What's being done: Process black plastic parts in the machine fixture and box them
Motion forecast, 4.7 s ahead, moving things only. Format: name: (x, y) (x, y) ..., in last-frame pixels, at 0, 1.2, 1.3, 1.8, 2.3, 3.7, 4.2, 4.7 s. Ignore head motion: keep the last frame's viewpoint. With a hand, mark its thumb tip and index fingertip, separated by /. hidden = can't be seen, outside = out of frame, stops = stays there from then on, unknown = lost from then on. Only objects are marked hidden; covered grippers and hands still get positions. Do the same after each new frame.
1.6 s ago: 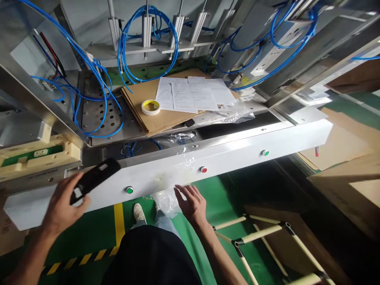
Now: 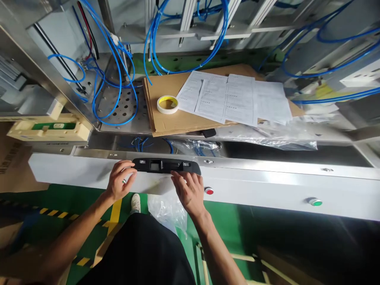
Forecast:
clear plastic film: (165, 177) (168, 171) (169, 172) (171, 172) (166, 164) hidden hidden hidden
left hand: (134, 172)/(137, 171) (152, 178)/(153, 162) (153, 177)/(156, 163) (149, 176)/(154, 167) (151, 174)/(152, 157) unknown
right hand: (172, 176)/(171, 170) (160, 170)/(159, 157) (160, 172)/(159, 159) (165, 177)/(158, 166) (160, 158)/(161, 158) outside unknown

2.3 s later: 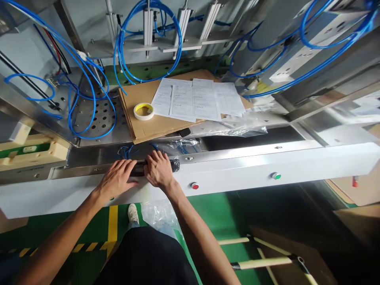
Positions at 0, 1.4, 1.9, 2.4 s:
right hand: (145, 163)/(146, 163) outside/(278, 260) unknown

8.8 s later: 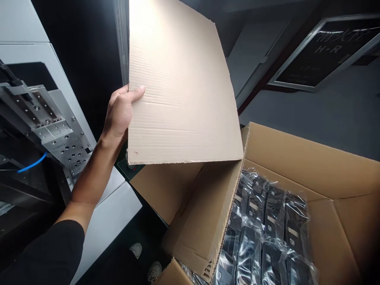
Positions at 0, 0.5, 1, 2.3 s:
flat cardboard sheet: (181, 87) (254, 124) outside (269, 274)
left hand: (143, 87)/(146, 88) (191, 107)/(200, 108) (369, 265)/(336, 263) (241, 210)/(232, 218)

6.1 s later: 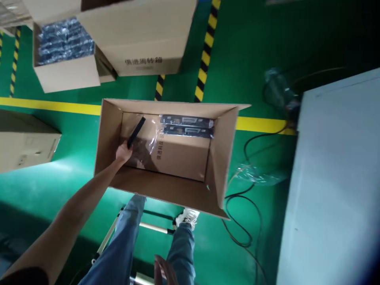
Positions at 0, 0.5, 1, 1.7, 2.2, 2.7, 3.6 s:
black plastic part: (135, 133) (209, 205) hidden hidden hidden hidden hidden

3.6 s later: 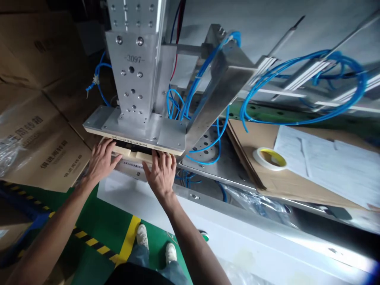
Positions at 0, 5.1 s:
left hand: (120, 152)/(116, 141) outside

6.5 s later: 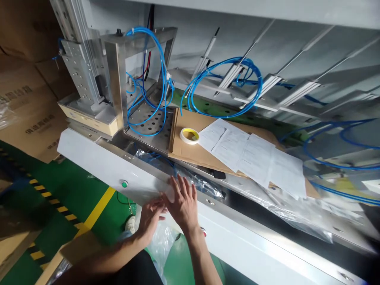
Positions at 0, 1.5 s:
clear plastic film: (163, 198) (156, 192)
left hand: (164, 200)/(164, 201) (132, 186)/(138, 175)
right hand: (165, 191)/(172, 176) (174, 201)/(184, 183)

